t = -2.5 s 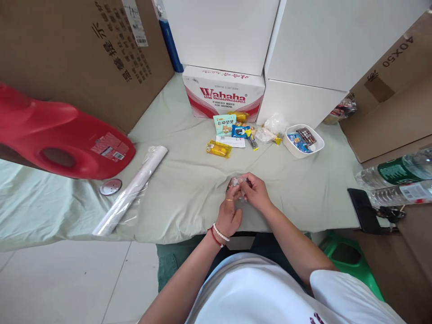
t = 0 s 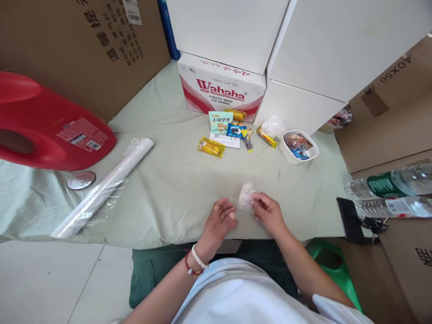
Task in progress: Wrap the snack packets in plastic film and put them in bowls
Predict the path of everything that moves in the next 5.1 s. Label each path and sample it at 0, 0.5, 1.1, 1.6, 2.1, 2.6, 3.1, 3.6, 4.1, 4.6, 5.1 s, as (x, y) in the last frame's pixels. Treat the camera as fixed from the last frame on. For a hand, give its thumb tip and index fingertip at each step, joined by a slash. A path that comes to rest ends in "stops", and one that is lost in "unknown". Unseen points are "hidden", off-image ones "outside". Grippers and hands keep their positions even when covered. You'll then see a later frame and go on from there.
clear plastic film sheet: (247, 196) (244, 204) (243, 199) (226, 212) (232, 202) (238, 205) (242, 202) (246, 200) (247, 193) (241, 197) (241, 197)
dark snack stick with yellow ends: (248, 142) (248, 142) (248, 142) (248, 142) (248, 142) (248, 142) (248, 142) (248, 142) (248, 142) (249, 141) (261, 133)
yellow snack stick: (267, 138) (267, 138) (267, 138) (267, 138) (267, 138) (267, 138) (267, 138) (267, 138) (267, 138) (267, 138) (261, 129)
left hand: (234, 213)/(230, 203) (225, 204)/(221, 204) (221, 196)/(224, 199) (197, 178)/(194, 189) (219, 199)/(217, 185) (214, 195)/(209, 180) (207, 191)/(202, 179) (216, 198)/(221, 184) unknown
right hand: (251, 200)/(249, 199) (272, 205)/(270, 204) (263, 213)/(263, 204) (252, 189)/(254, 195) (259, 190)/(258, 195) (246, 185)/(248, 168) (253, 174)/(257, 171) (250, 171)/(256, 169) (276, 154)/(277, 153) (251, 146)/(253, 144) (263, 135)/(270, 133)

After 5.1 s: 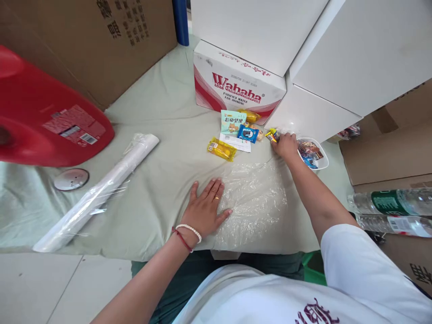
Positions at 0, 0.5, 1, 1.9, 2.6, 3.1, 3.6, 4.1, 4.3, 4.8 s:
dark snack stick with yellow ends: (271, 138) (271, 146) (254, 199) (256, 197) (250, 189) (257, 188) (243, 188) (246, 192) (253, 195) (253, 195)
yellow snack stick: (273, 134) (272, 142) (248, 192) (253, 191) (250, 197) (259, 193) (245, 194) (247, 200) (257, 203) (257, 203)
left hand: (230, 208)/(226, 185) (229, 208)/(226, 185) (230, 209)/(225, 184) (229, 208)/(225, 184) (229, 208)/(225, 184) (229, 208)/(225, 184) (230, 209)/(225, 184) (226, 205)/(225, 184) (220, 210)/(227, 192) (223, 223)/(224, 221)
right hand: (273, 141)/(280, 139) (274, 150)/(277, 147) (260, 200)/(254, 188) (260, 198)/(256, 187) (258, 198)/(252, 188) (259, 201)/(259, 193) (247, 199)/(244, 190) (252, 208)/(250, 189) (274, 231)/(272, 212) (284, 214)/(277, 213)

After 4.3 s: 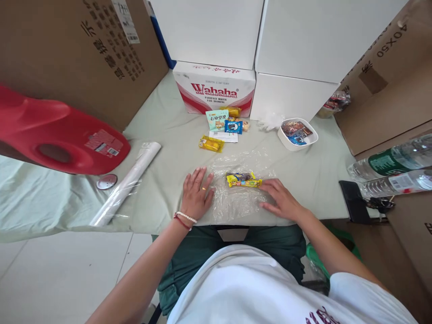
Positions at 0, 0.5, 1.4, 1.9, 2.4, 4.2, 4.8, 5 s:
clear plastic film sheet: (242, 189) (243, 184) (238, 177) (231, 180) (250, 179) (240, 169) (308, 130) (303, 132)
yellow snack stick: (244, 182) (244, 182) (247, 182) (237, 181) (242, 181) (240, 169) (308, 130) (303, 133)
left hand: (212, 191)/(215, 175) (214, 201)/(217, 201) (233, 187)/(240, 176) (202, 170)/(206, 170) (237, 181)/(240, 180) (220, 189)/(221, 189) (208, 201)/(211, 199) (206, 201)/(210, 199)
right hand: (260, 203)/(256, 187) (269, 188)/(265, 189) (237, 164)/(233, 165) (241, 187)/(230, 185) (243, 188)/(238, 190) (241, 170)/(241, 173) (307, 118)/(307, 121) (309, 124)/(307, 123)

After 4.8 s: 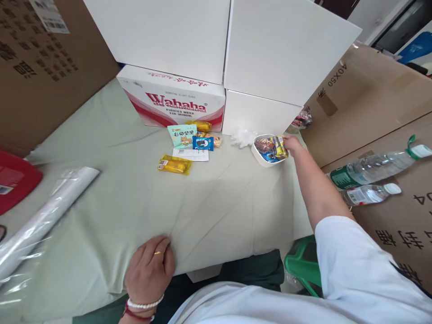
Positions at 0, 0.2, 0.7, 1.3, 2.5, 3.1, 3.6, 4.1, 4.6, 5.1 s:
clear plastic film sheet: (243, 138) (243, 138) (237, 139) (226, 216) (206, 257) (219, 267) (217, 249) (205, 233) (208, 214) (231, 208)
left hand: (168, 244)/(173, 241) (166, 245)/(171, 242) (168, 247)/(174, 242) (211, 237)/(207, 220) (198, 251)/(200, 258) (162, 290)/(155, 299) (207, 237)/(205, 244) (177, 220)/(186, 229) (160, 215)/(149, 209) (250, 252)/(237, 224)
right hand: (279, 136)/(279, 139) (280, 141)/(278, 140) (242, 142)/(242, 135) (232, 213)/(236, 220) (213, 243)/(215, 242) (251, 229)/(254, 229) (224, 215)/(227, 216) (204, 229)/(209, 223) (224, 202)/(228, 201) unknown

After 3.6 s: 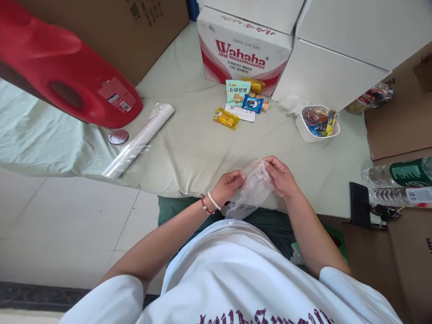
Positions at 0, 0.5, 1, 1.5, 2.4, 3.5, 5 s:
clear plastic film sheet: (251, 189) (243, 176) (247, 164) (271, 161) (250, 163) (242, 161) (243, 160)
blue cookie packet: (252, 103) (252, 103) (252, 103) (252, 103) (252, 103) (252, 103) (243, 114)
left hand: (248, 175)/(243, 183) (226, 157)/(229, 167) (212, 151)/(206, 144) (281, 197)/(274, 173) (241, 169)/(243, 160) (230, 164)/(228, 148) (224, 163)/(227, 149)
right hand: (266, 162)/(265, 167) (245, 170)/(247, 170) (263, 156)/(266, 158) unknown

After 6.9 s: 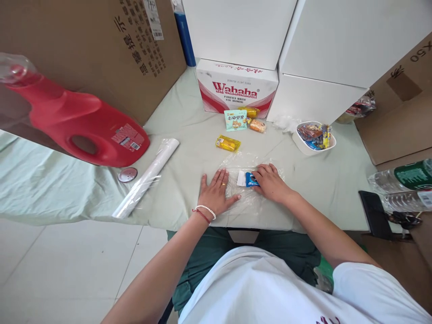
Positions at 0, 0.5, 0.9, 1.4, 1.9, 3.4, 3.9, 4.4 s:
clear plastic film sheet: (248, 182) (248, 182) (248, 182) (253, 177) (247, 179) (260, 180) (253, 180) (238, 175)
blue cookie packet: (252, 179) (250, 172) (249, 181) (249, 180) (249, 180) (252, 177) (249, 178) (237, 175)
white snack packet: (244, 179) (240, 170) (239, 179) (245, 180) (245, 180) (250, 177) (249, 179) hidden
left hand: (240, 194)/(229, 172) (239, 194)/(229, 171) (235, 190)/(227, 171) (220, 181)/(228, 171) (223, 194)/(227, 184) (246, 181)/(250, 175) (248, 191)/(252, 175) (224, 197)/(230, 193)
right hand: (254, 187)/(251, 176) (250, 180)/(249, 168) (252, 204)/(250, 185) (268, 197)/(261, 196) (271, 171)/(269, 175) (251, 195)/(243, 193) (269, 175)/(269, 177) (231, 179)/(240, 171)

